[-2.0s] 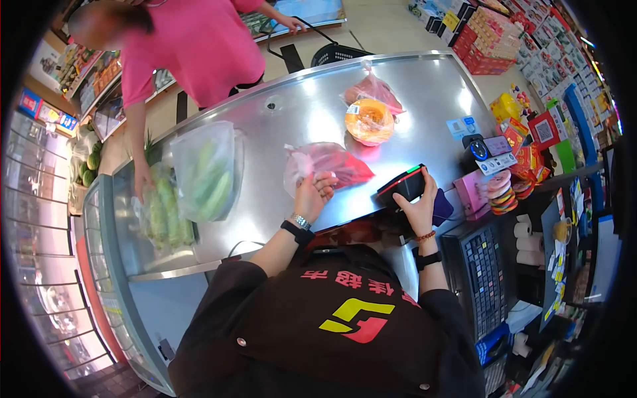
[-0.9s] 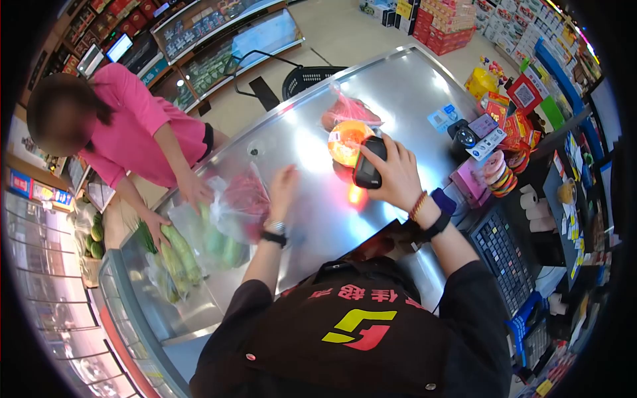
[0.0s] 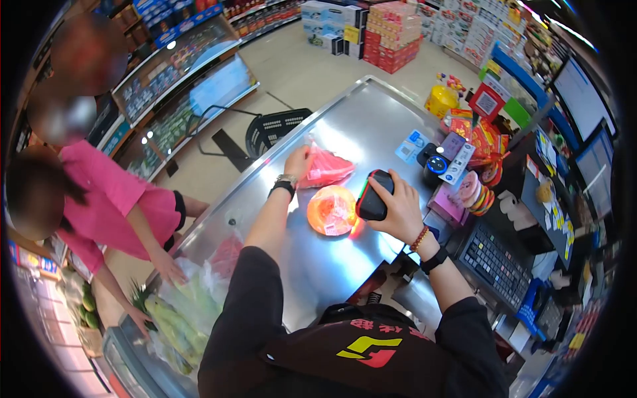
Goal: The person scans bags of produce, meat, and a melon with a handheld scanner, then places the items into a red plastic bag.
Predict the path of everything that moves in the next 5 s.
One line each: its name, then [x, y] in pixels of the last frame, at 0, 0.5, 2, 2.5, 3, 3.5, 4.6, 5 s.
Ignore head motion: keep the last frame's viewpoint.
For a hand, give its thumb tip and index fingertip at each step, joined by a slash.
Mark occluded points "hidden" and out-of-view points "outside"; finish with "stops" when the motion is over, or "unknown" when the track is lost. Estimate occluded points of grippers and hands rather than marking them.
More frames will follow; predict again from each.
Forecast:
black handheld barcode scanner: [374, 195] [334, 175] [397, 191] stops
large bag of red meat: [227, 255] [227, 255] [227, 255] [227, 255] [218, 296] [225, 269] stops
small bag of pink meat: [324, 167] [305, 171] [286, 215] [285, 245] [269, 281] [272, 277] [259, 272] [259, 272]
wrapped orange melon half: [332, 211] [332, 211] [332, 221] [305, 278] [295, 310] [295, 309] [261, 320] [276, 320]
bag of pale green gourds: [199, 294] [199, 294] [199, 294] [199, 294] [199, 294] [197, 299] [197, 314] [197, 314]
left hand: [315, 157]/[309, 157] [298, 154]/[294, 157] [294, 191]/[289, 175] [301, 239]/[302, 233] [240, 283]/[223, 278] [216, 321]/[202, 321] [285, 295]/[280, 281] [299, 256]/[286, 242]
right hand: [373, 220]/[372, 181] [338, 203]/[320, 169] [328, 210]/[340, 198] [313, 278]/[318, 260] [292, 302]/[282, 273] [289, 297]/[280, 274] [273, 305]/[266, 288] [397, 245]/[407, 230]

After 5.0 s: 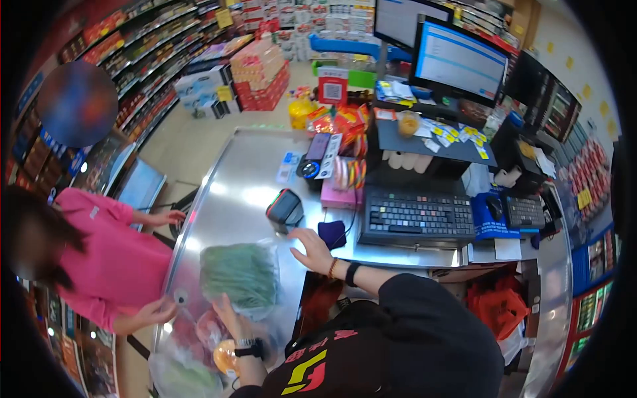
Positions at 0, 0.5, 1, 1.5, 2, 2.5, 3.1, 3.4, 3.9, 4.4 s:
black handheld barcode scanner: [285, 209] [281, 209] [288, 213] [231, 289] [238, 246] [226, 270] [220, 269] [228, 243] [270, 219] [281, 217]
bag of green beans: [240, 277] [240, 277] [238, 276] [246, 273] [252, 283] [237, 307] [236, 305] [231, 290] [232, 302] [232, 302]
left hand: [224, 297]/[215, 293] [198, 280]/[200, 277] [263, 307]/[263, 303] [264, 320]/[264, 315] [249, 311]/[251, 310] [194, 321]/[195, 317] [201, 302]/[194, 298] [203, 296]/[199, 289] [182, 337]/[178, 336] [187, 339]/[181, 335]
right hand: [291, 252]/[290, 236] [280, 225]/[284, 191] [284, 224]/[287, 191] [244, 297]/[217, 298] [262, 261]/[228, 255] [247, 282]/[217, 285] [244, 274]/[209, 268] [240, 256]/[208, 231] [270, 237]/[275, 198] [303, 243]/[310, 217]

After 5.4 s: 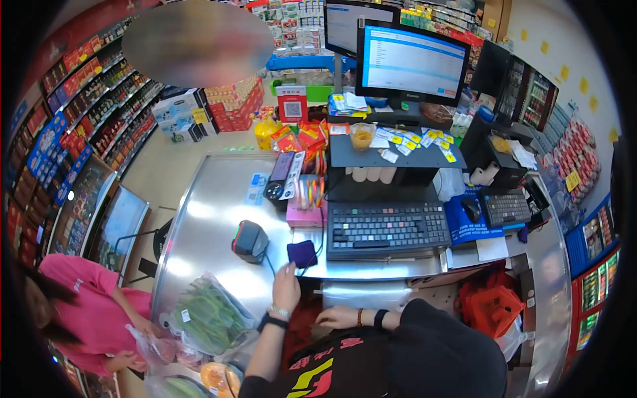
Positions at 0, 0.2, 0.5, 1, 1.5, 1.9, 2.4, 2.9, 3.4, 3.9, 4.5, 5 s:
red plastic shopping bag: hidden hidden hidden [293, 345] [293, 339] [297, 343] [322, 383] [328, 395] outside [325, 322] [321, 305] [321, 319]
left hand: [294, 278]/[294, 266] [301, 255]/[299, 250] [312, 250]/[304, 255] [302, 341]/[299, 338] [290, 327]/[289, 328] [309, 345]/[311, 346] [304, 354]/[307, 352] [306, 350]/[310, 348] outside [388, 297]/[387, 292] [361, 342]/[348, 341] [351, 350]/[345, 350]
right hand: [321, 325]/[317, 321] [346, 320]/[341, 316] [364, 313]/[359, 310] [358, 317]/[353, 316] [378, 302]/[375, 300] [371, 306]/[367, 304] [352, 329]/[347, 328] [357, 330]/[351, 328] [358, 339]/[350, 337] [372, 310]/[364, 298] [370, 303]/[368, 295] [374, 320]/[369, 312]

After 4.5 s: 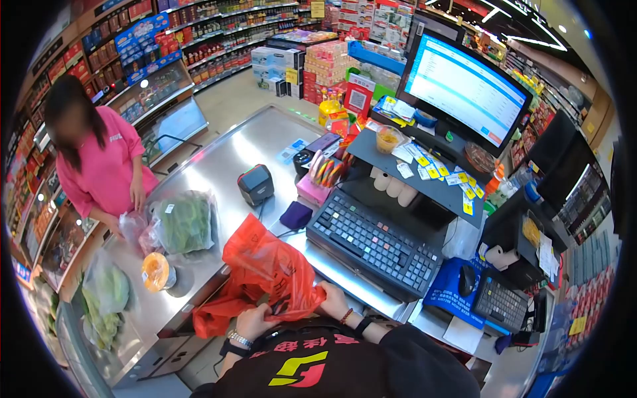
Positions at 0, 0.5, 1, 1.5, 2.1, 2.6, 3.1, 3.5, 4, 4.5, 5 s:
wrapped orange melon half: [157, 272] [157, 272] [157, 272] [157, 272] [157, 272] [157, 272] [157, 272] [158, 271] [166, 273] [155, 278] [174, 238]
red plastic shopping bag: [271, 267] [266, 282] [264, 283] [267, 283] [266, 283] [266, 283] [248, 289] [216, 270] [146, 222] [144, 231] [152, 253]
left hand: [279, 323]/[269, 314] [270, 327]/[265, 323] [267, 325]/[264, 321] [271, 328]/[266, 321] [270, 328]/[266, 322] [270, 328]/[266, 321] [219, 312]/[218, 305] [149, 276]/[151, 276] [156, 274]/[153, 268] [139, 267]/[154, 265] [154, 261]/[162, 255]
right hand: [312, 297]/[316, 290] [308, 317]/[310, 308] [306, 315]/[305, 306] [309, 316]/[310, 308] [309, 317]/[311, 309] [308, 317]/[308, 309] [297, 311]/[295, 305] [244, 237]/[238, 229] [179, 204]/[170, 195] [166, 233]/[172, 219] [159, 268]/[161, 260]

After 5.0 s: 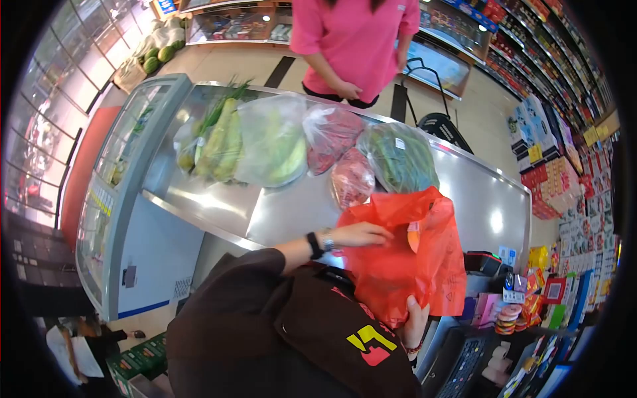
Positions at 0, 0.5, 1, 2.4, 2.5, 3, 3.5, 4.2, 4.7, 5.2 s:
red plastic shopping bag: [406, 255] [399, 241] [396, 230] [432, 278] [439, 280] [448, 305] [394, 237] [387, 222] [374, 226] [393, 245]
bag of long yellow-green vegetables: [221, 142] [221, 142] [221, 142] [369, 262] [394, 269] [386, 271] [370, 214] [376, 211] [363, 210] [385, 224]
bag of pale green gourds: [273, 142] [273, 142] [273, 142] [273, 142] [273, 142] [273, 142] [273, 142] [285, 152] [282, 193] [319, 195]
bunch of green onions: [209, 119] [211, 116] [223, 106] [211, 121] stops
left hand: [383, 237]/[390, 235] [215, 143]/[210, 142] [224, 118]/[220, 108] [337, 188]/[335, 199] [397, 222]/[393, 231] [430, 256]/[431, 267] [361, 218]/[358, 230] [278, 125]/[266, 131] [256, 155]/[258, 163] [289, 146]/[274, 164]
right hand: [409, 298]/[413, 284] [407, 279]/[407, 258] [406, 266]/[411, 249] [394, 339]/[396, 322] [384, 349]/[381, 343] [450, 324]/[448, 324] [360, 301]/[350, 295] [397, 326]/[394, 278] [400, 312]/[388, 274] [400, 339]/[393, 289]

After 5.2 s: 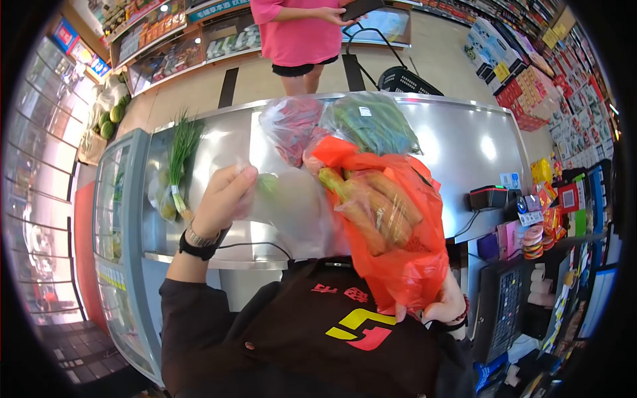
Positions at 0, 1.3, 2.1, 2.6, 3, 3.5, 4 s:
small bag of pink meat: [316, 149] [316, 149] [316, 149] [316, 149] [329, 150] [270, 195] [334, 229]
red plastic shopping bag: [388, 227] [449, 223] [425, 218] [372, 227] [382, 222] [391, 239] [418, 286]
bag of long yellow-green vegetables: [373, 207] [404, 218] [378, 248] [343, 240] [347, 234] [349, 256] hidden
bag of pale green gourds: [294, 209] [429, 191] [403, 214] hidden hidden hidden hidden
left hand: [250, 167]/[244, 190] [376, 156]/[374, 136] [336, 172]/[325, 180] [278, 150]/[275, 148] [327, 155]/[328, 141] [253, 190]/[256, 177] [347, 242]/[357, 232]
right hand: [427, 317]/[404, 269] [507, 303]/[493, 219] [522, 286]/[503, 223] [480, 319]/[456, 278] [446, 344]/[441, 324] [438, 364]/[418, 326] [388, 388]/[380, 335]

